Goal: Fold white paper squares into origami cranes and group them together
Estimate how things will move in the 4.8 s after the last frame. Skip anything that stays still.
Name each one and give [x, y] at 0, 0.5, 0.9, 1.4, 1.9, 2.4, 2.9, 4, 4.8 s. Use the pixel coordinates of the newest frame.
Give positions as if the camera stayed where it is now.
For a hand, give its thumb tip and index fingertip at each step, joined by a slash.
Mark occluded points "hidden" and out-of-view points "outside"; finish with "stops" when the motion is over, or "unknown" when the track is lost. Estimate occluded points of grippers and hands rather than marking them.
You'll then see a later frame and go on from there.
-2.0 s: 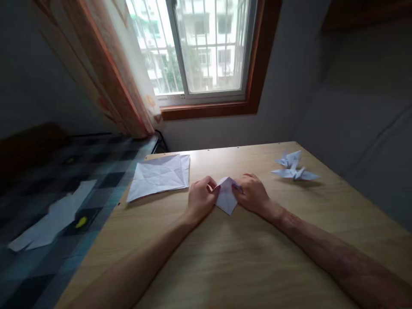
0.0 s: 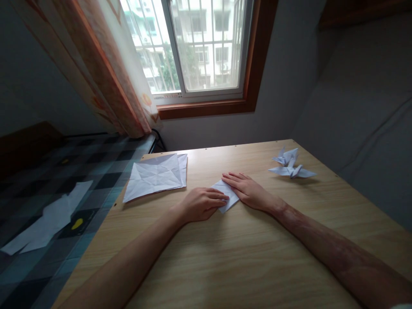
left hand: [218, 206]/[230, 208] [219, 194]/[216, 191] [218, 194]/[225, 195] [218, 194]/[225, 193] [216, 191]/[218, 183] [216, 192]/[219, 181] [215, 187]/[212, 185] [217, 195]/[221, 190] [226, 216]/[227, 201]
right hand: [232, 187]/[220, 179] [230, 192]/[234, 190] [230, 187]/[233, 184] [230, 189]/[225, 179] [231, 193]/[218, 191] [234, 197]/[224, 200] [228, 195]/[224, 198] [229, 195]/[220, 178] [230, 189]/[231, 183]

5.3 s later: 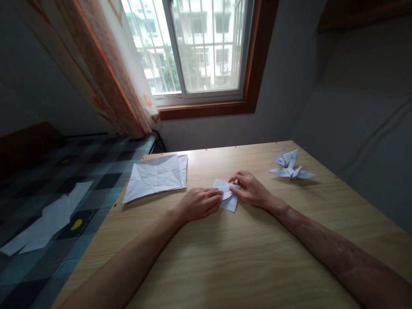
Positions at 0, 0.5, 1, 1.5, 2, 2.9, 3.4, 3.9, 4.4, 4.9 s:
folded white origami paper: [226, 195] [223, 195] [222, 187] [227, 193] [227, 195] [222, 197] [221, 197] [220, 196] stops
left hand: [219, 204]/[223, 203] [210, 191]/[212, 191] [215, 184]/[214, 187] [226, 199]/[223, 192] [220, 197]/[225, 191] [216, 190]/[220, 187] [215, 190]/[221, 183] [215, 190]/[217, 181] [216, 191]/[208, 189] [217, 193]/[216, 188]
right hand: [231, 188]/[229, 184] [230, 199]/[225, 190] [232, 185]/[232, 187] [231, 186]/[229, 185] [229, 190]/[227, 177] [228, 193]/[221, 192] [228, 200]/[220, 201] [230, 201]/[228, 206] [227, 197]/[228, 202] [227, 196]/[228, 199]

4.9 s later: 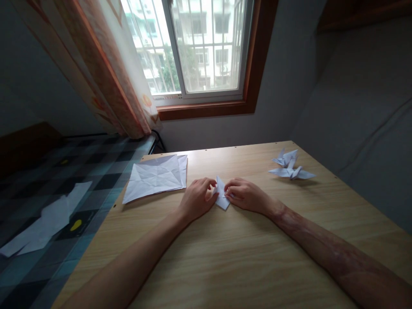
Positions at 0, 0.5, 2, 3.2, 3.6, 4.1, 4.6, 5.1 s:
left hand: [217, 193]/[216, 188] [215, 192]/[221, 185] [216, 193]/[222, 185] [219, 196]/[217, 199] [217, 195]/[217, 194] [213, 195]/[221, 193] [219, 197]/[223, 196] [215, 199]/[226, 196]
right hand: [227, 196]/[228, 199] [228, 196]/[225, 196] [228, 196]/[223, 195] [229, 193]/[227, 193] [229, 194]/[223, 187] [232, 197]/[223, 194] [227, 193]/[226, 195] [230, 193]/[223, 192]

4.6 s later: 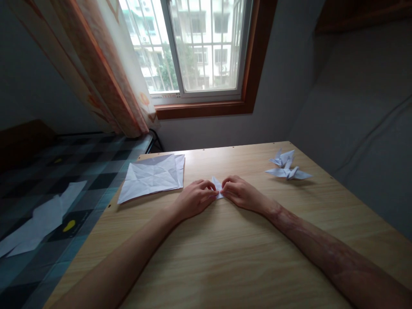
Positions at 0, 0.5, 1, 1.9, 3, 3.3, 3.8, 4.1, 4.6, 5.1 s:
left hand: [216, 198]/[220, 196] [211, 199]/[223, 196] [210, 198]/[217, 195] [214, 206]/[214, 206] [214, 204]/[219, 200] [214, 200]/[220, 188] [217, 201]/[218, 190] [211, 195]/[221, 196] [224, 211]/[216, 196] [223, 205]/[213, 199]
right hand: [224, 194]/[223, 196] [227, 193]/[220, 192] [227, 197]/[221, 184] [225, 201]/[219, 183] [230, 192]/[237, 196] [234, 191]/[236, 195] [230, 189]/[228, 183] [226, 195]/[224, 181] [224, 204]/[223, 186] [231, 189]/[222, 189]

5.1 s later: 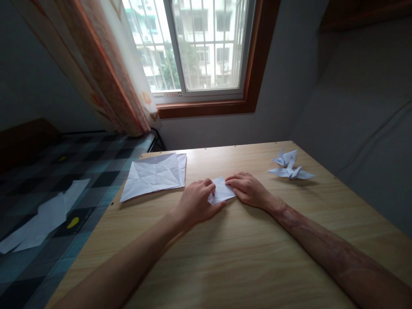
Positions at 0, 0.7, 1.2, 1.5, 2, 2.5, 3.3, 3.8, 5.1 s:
folded white origami paper: [221, 191] [219, 190] [217, 188] [213, 188] [209, 185] [208, 184] [213, 184] [214, 185] [211, 189]
left hand: [225, 204]/[215, 198] [217, 199]/[212, 198] [208, 196]/[210, 197] [205, 190]/[205, 185] [198, 180]/[195, 181] [195, 178]/[194, 179] [209, 178]/[201, 182] [205, 176]/[201, 184] [210, 183]/[206, 181]
right hand: [233, 188]/[224, 188] [231, 191]/[225, 188] [230, 195]/[225, 195] [229, 203]/[219, 200] [227, 205]/[216, 203] [223, 204]/[219, 202] [226, 198]/[220, 199] [227, 196]/[216, 181] [225, 202]/[214, 180]

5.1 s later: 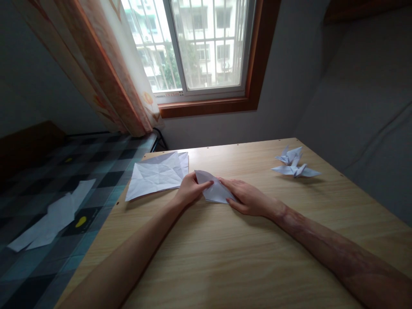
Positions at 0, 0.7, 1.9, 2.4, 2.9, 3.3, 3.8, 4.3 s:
folded white origami paper: [214, 188] [213, 187] [212, 189] [215, 188] [217, 187] [222, 195] [222, 200] [223, 189]
left hand: [214, 182]/[210, 180] [207, 178]/[210, 179] [204, 168]/[205, 176] [216, 179]/[207, 185] [218, 184]/[208, 188] [222, 193]/[216, 191] [227, 196]/[225, 190] [222, 187]/[218, 178]
right hand: [229, 200]/[217, 178] [228, 200]/[214, 184] [226, 203]/[213, 189] [226, 204]/[220, 193] [227, 205]/[217, 187] [229, 187]/[227, 186] [227, 191]/[223, 181] [231, 182]/[231, 182]

